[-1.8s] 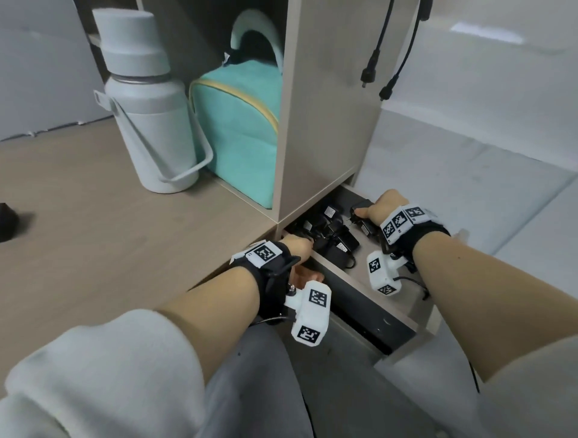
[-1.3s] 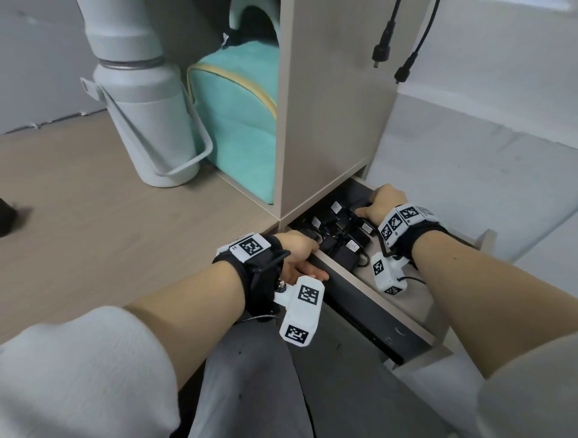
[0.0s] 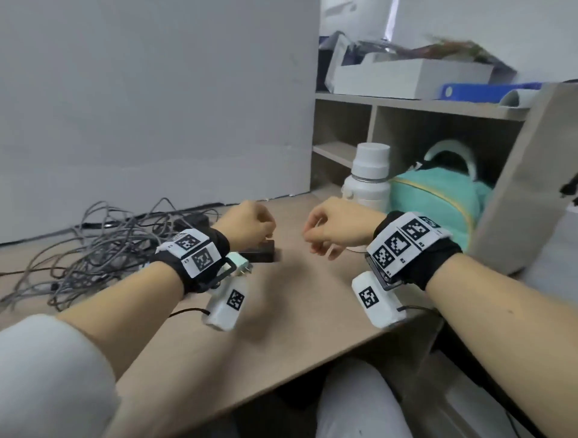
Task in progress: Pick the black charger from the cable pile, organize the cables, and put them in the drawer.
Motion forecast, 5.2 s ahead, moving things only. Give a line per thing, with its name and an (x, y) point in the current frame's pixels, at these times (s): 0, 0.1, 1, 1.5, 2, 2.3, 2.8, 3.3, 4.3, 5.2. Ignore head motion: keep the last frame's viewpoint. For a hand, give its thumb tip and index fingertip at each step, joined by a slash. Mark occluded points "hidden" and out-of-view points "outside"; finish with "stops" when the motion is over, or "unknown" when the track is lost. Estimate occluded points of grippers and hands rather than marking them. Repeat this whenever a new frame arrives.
black charger with thin black cord: hidden hidden hidden (168, 215) (165, 202) (177, 178) (196, 160) (177, 115) (145, 178) (152, 161)
tangled pile of cables and chargers: (113, 248) (113, 248) (117, 230) (114, 215) (107, 211) (105, 216) (144, 224) (120, 223) (128, 241) (116, 245)
left hand: (271, 225)/(273, 231) (226, 232)/(227, 230) (133, 276)/(137, 260) (138, 201)/(131, 205) (137, 184)/(136, 192) (136, 200)/(125, 206) (166, 250)/(160, 208) (159, 150)/(158, 159) (110, 138)/(120, 158) (106, 108)/(113, 130)
right hand: (308, 236)/(309, 239) (271, 240)/(269, 242) (203, 259)/(191, 243) (175, 240)/(168, 214) (154, 228)/(157, 219) (158, 204)/(173, 193) (188, 185)/(194, 165) (163, 140)/(172, 123) (198, 235)/(194, 192) (123, 162)/(129, 160)

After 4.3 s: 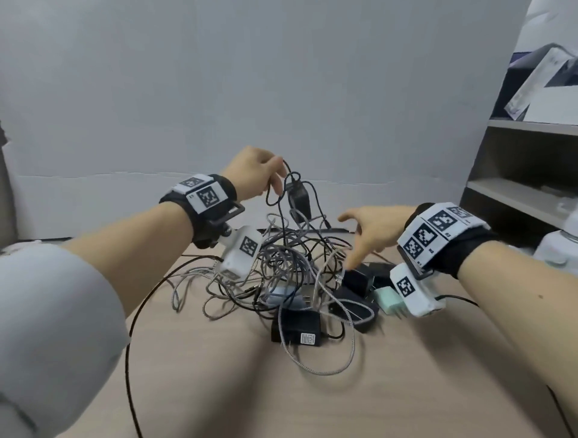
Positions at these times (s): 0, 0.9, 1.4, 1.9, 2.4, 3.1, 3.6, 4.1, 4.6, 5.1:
black charger with thin black cord: (299, 200) (318, 187) (326, 174) (340, 165) (321, 172) (332, 161) (353, 169) (385, 174) (372, 162) (373, 168)
tangled pile of cables and chargers: (284, 266) (273, 268) (273, 268) (288, 268) (269, 266) stops
left hand: (278, 158)/(283, 178) (289, 130)/(289, 152) (280, 164)/(292, 153) (280, 237)/(275, 242) (281, 147)/(290, 154) (243, 93)/(267, 61) (261, 113)/(273, 103) (275, 152)/(253, 178) (246, 130)/(235, 57) (216, 159)/(227, 142)
right hand: (343, 270)/(336, 219) (299, 186)/(297, 183) (309, 168)/(315, 168) (323, 155)/(329, 157) (301, 166)/(303, 151) (314, 158)/(323, 152) (336, 165)/(343, 162) (370, 169)/(377, 168) (359, 158)/(363, 155) (359, 163)/(364, 161)

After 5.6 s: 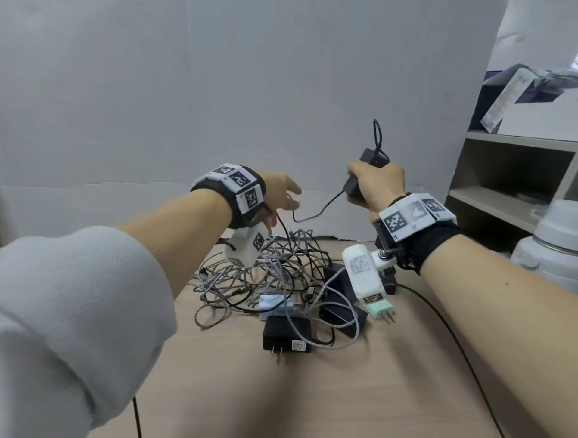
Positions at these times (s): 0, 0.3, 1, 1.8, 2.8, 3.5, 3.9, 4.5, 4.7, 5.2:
black charger with thin black cord: (366, 174) (347, 177) (290, 181) (255, 142) (261, 168) (236, 111) (260, 163) (258, 180) (247, 189) (239, 210)
left hand: (297, 201)/(296, 188) (336, 208)/(338, 173) (312, 174)/(313, 183) (271, 125)/(269, 131) (285, 164)/(276, 161) (257, 96)/(254, 100) (287, 158)/(279, 155) (282, 178)/(281, 178) (264, 179)/(262, 175) (246, 196)/(252, 202)
right hand: (350, 170)/(357, 166) (330, 167)/(332, 170) (317, 204)/(307, 207) (311, 191)/(308, 187) (303, 167)/(307, 167) (303, 180)/(321, 158) (330, 193)/(336, 190) (279, 189)/(276, 179) (284, 185)/(282, 183) (249, 220)/(239, 198)

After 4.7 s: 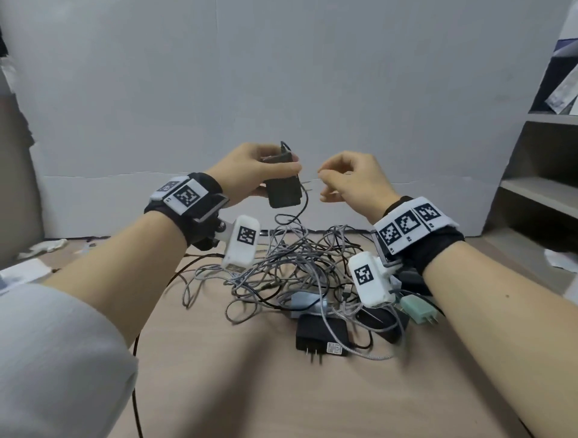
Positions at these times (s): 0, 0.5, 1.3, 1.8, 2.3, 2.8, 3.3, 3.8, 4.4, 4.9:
black charger with thin black cord: (282, 179) (273, 201) (314, 172) (273, 178) (271, 193) (277, 206) (279, 217) (265, 210) (275, 213) (291, 232)
left hand: (301, 167)/(297, 163) (279, 186)/(286, 193) (307, 159)/(307, 169) (263, 169)/(266, 178) (278, 196)/(271, 182) (286, 216)/(284, 189) (302, 231)/(304, 211) (274, 205)/(269, 187) (272, 215)/(276, 203) (280, 226)/(290, 214)
right hand: (321, 174)/(319, 172) (283, 213)/(273, 188) (328, 187)/(339, 168) (348, 174)/(339, 178) (331, 198)/(329, 204) (294, 232)/(282, 238) (294, 215)/(284, 206) (307, 205)/(302, 200) (325, 175)/(318, 171) (328, 181)/(323, 178)

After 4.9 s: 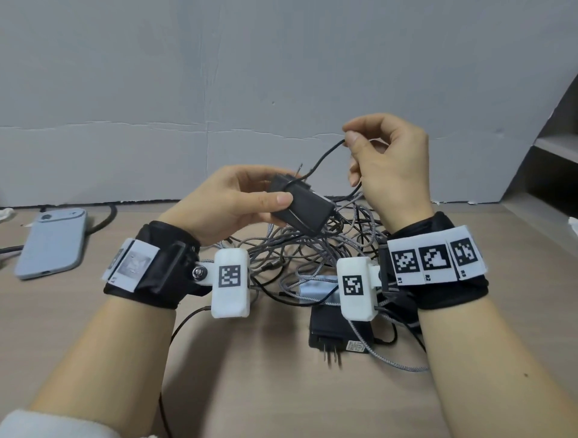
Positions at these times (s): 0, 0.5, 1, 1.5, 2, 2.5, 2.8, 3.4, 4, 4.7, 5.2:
black charger with thin black cord: (303, 205) (297, 202) (293, 169) (290, 148) (291, 175) (302, 192) (292, 141) (280, 157) (293, 203) (285, 209) (295, 202)
left hand: (289, 199)/(301, 181) (282, 193)/(296, 189) (273, 160)/(289, 153) (285, 145)/(270, 134) (276, 167)/(279, 152) (286, 178)/(297, 177) (271, 150)/(289, 144) (275, 156)/(265, 144) (283, 192)/(293, 178) (276, 196)/(291, 185) (272, 191)/(296, 177)
right hand: (353, 136)/(346, 132) (348, 136)/(343, 132) (314, 171)/(303, 173) (271, 209)/(266, 196) (323, 143)/(304, 132) (319, 163)/(303, 163) (297, 202)/(285, 190) (280, 193)/(278, 206) (314, 163)/(309, 162) (298, 165)/(294, 172) (311, 167)/(301, 169)

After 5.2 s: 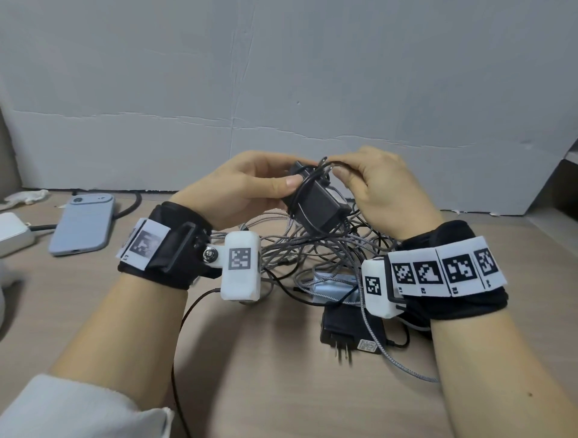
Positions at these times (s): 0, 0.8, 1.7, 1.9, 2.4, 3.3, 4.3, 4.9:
black charger with thin black cord: (317, 200) (295, 121) (321, 188) (316, 197) (305, 169) (287, 137) (327, 165) (318, 176)
left hand: (296, 186)/(320, 175) (282, 131)/(272, 120) (302, 186)/(317, 156) (289, 192)/(319, 165) (289, 171)/(315, 154) (274, 142)/(261, 117) (314, 172)/(307, 164) (309, 165)/(303, 170)
right hand: (335, 166)/(325, 168) (302, 173)/(286, 156) (335, 148)/(337, 144) (325, 157)/(332, 154) (322, 154)/(317, 155) (298, 165)/(283, 147) (337, 140)/(344, 148) (329, 157)/(337, 160)

